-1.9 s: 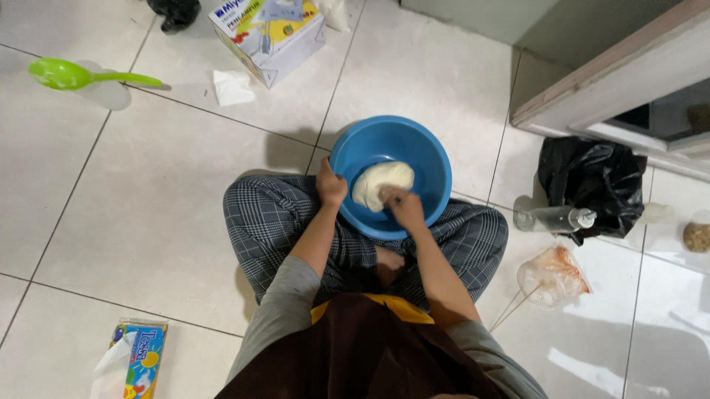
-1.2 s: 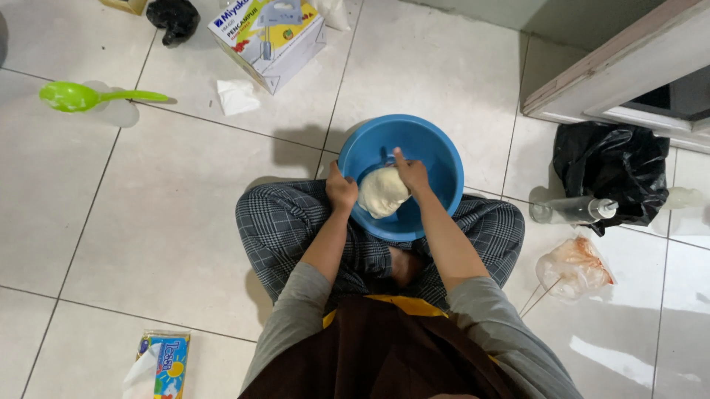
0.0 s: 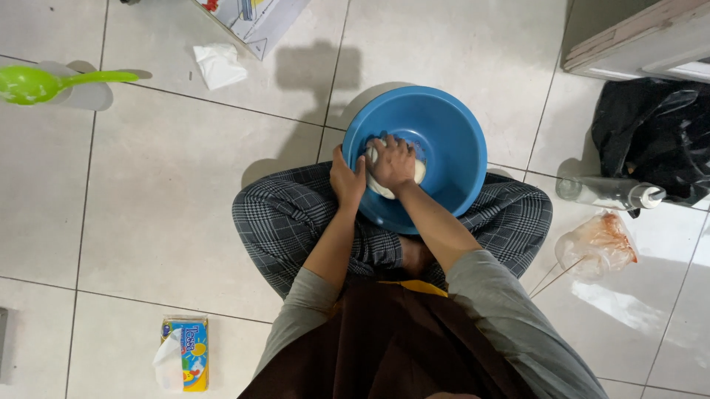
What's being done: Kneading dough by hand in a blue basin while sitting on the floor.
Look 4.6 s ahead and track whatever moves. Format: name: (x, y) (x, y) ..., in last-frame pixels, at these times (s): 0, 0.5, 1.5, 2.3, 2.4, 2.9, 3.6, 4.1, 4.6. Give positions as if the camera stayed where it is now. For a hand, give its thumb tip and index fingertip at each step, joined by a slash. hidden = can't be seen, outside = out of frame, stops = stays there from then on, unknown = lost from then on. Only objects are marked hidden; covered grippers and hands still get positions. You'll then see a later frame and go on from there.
ball of white dough: (394, 172) (395, 167) (401, 180) (421, 168) (424, 144) (409, 168) (406, 190) (414, 200) (408, 190)
right hand: (364, 155)/(373, 148) (375, 130)/(380, 138) (381, 164)/(394, 157) (417, 170)/(435, 159) (415, 155)/(430, 146) (402, 187)/(396, 186) (389, 155)/(398, 155) (378, 208)/(391, 184) (377, 193)/(388, 181)

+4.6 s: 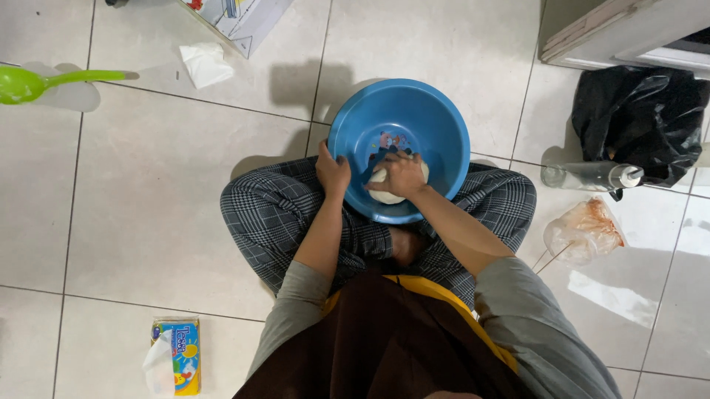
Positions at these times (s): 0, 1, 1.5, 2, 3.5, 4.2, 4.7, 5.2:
ball of white dough: (397, 181) (396, 162) (398, 157) (399, 173) (407, 166) (403, 173) (402, 185) (398, 183)
right hand: (367, 184)/(377, 172) (368, 128)/(377, 135) (376, 116)/(383, 128) (381, 142)/(384, 141) (386, 204)/(383, 196) (387, 145)/(399, 151) (365, 202)/(378, 186) (360, 188)/(369, 176)

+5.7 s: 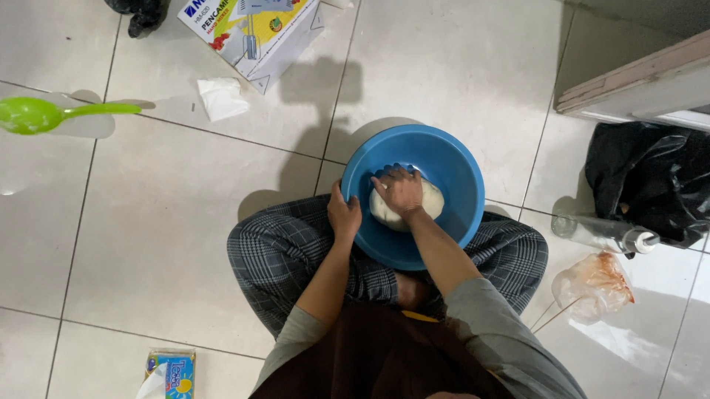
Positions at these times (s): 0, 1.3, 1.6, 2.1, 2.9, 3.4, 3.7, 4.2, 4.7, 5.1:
ball of white dough: (406, 203) (409, 199) (412, 210) (408, 232) (410, 201) (401, 209) (404, 195) (404, 232) (405, 228) (400, 215)
right hand: (371, 178)/(379, 183) (385, 167)/(396, 180) (380, 192)/(392, 200) (423, 204)/(415, 214) (406, 221)/(392, 215) (411, 193)/(412, 179) (401, 166)/(410, 169) (379, 223)/(396, 221) (375, 246)/(383, 220) (372, 213)/(380, 198)

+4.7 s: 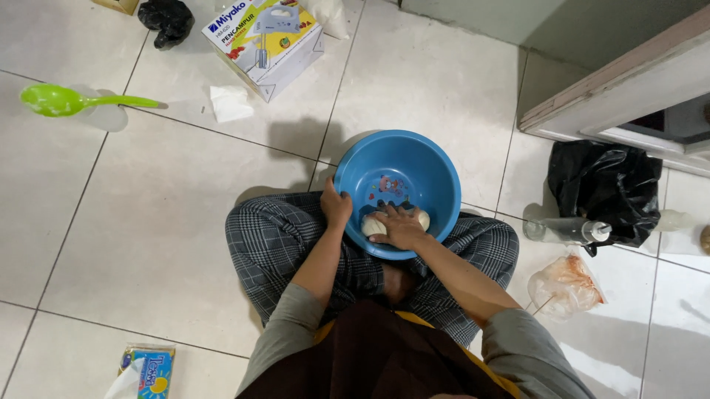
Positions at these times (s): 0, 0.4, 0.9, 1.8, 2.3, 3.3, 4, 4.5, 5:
ball of white dough: (395, 223) (390, 213) (393, 206) (395, 200) (399, 210) (394, 225) (400, 184) (387, 201) (390, 218)
right hand: (368, 238)/(375, 217) (365, 211)/(372, 198) (365, 186)/(375, 183) (377, 166)/(388, 166) (384, 181)/(390, 178) (380, 240)/(380, 212) (388, 206)/(391, 185) (391, 163)/(392, 156) (364, 212)/(384, 209)

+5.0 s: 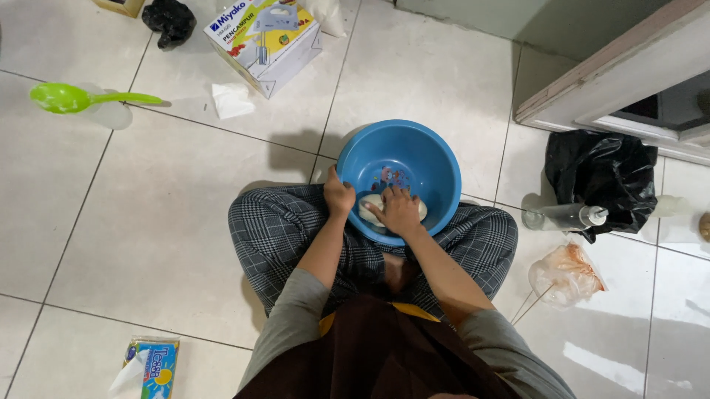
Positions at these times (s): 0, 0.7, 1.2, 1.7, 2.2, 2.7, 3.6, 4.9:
right hand: (366, 204)/(386, 201) (367, 193)/(378, 207) (372, 170)/(379, 180) (375, 156)/(378, 164) (380, 163)/(384, 162) (375, 184)/(384, 174) (398, 236)/(404, 204) (359, 221)/(368, 201)

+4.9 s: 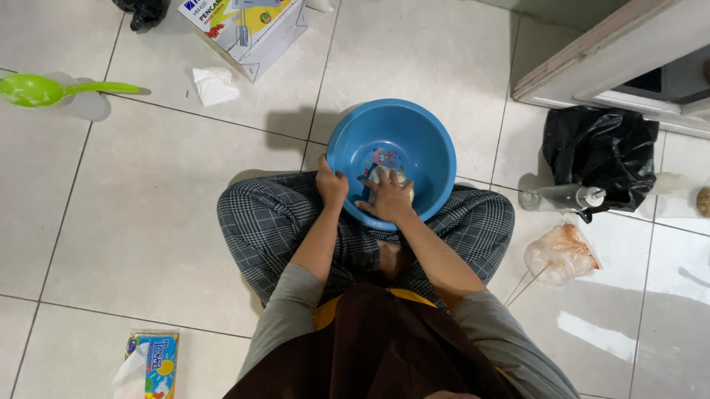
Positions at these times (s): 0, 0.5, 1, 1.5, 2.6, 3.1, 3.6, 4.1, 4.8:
ball of white dough: (390, 187) (389, 186) (385, 180) (387, 179) (392, 183) (394, 195) (395, 204) (395, 211) (375, 189)
left hand: (337, 171)/(324, 155) (338, 170)/(326, 154) (336, 175)/(324, 159) (333, 186)/(321, 171) (339, 173)/(329, 160) (340, 171)/(328, 157) (338, 170)/(327, 155) (335, 173)/(328, 156) (339, 178)/(329, 159)
right hand: (356, 203)/(366, 182) (355, 181)/(367, 177) (364, 159)/(368, 160) (370, 144)/(371, 150) (378, 152)/(383, 152) (368, 181)/(373, 174) (381, 221)/(383, 189) (394, 219)/(406, 216) (388, 199)/(398, 174)

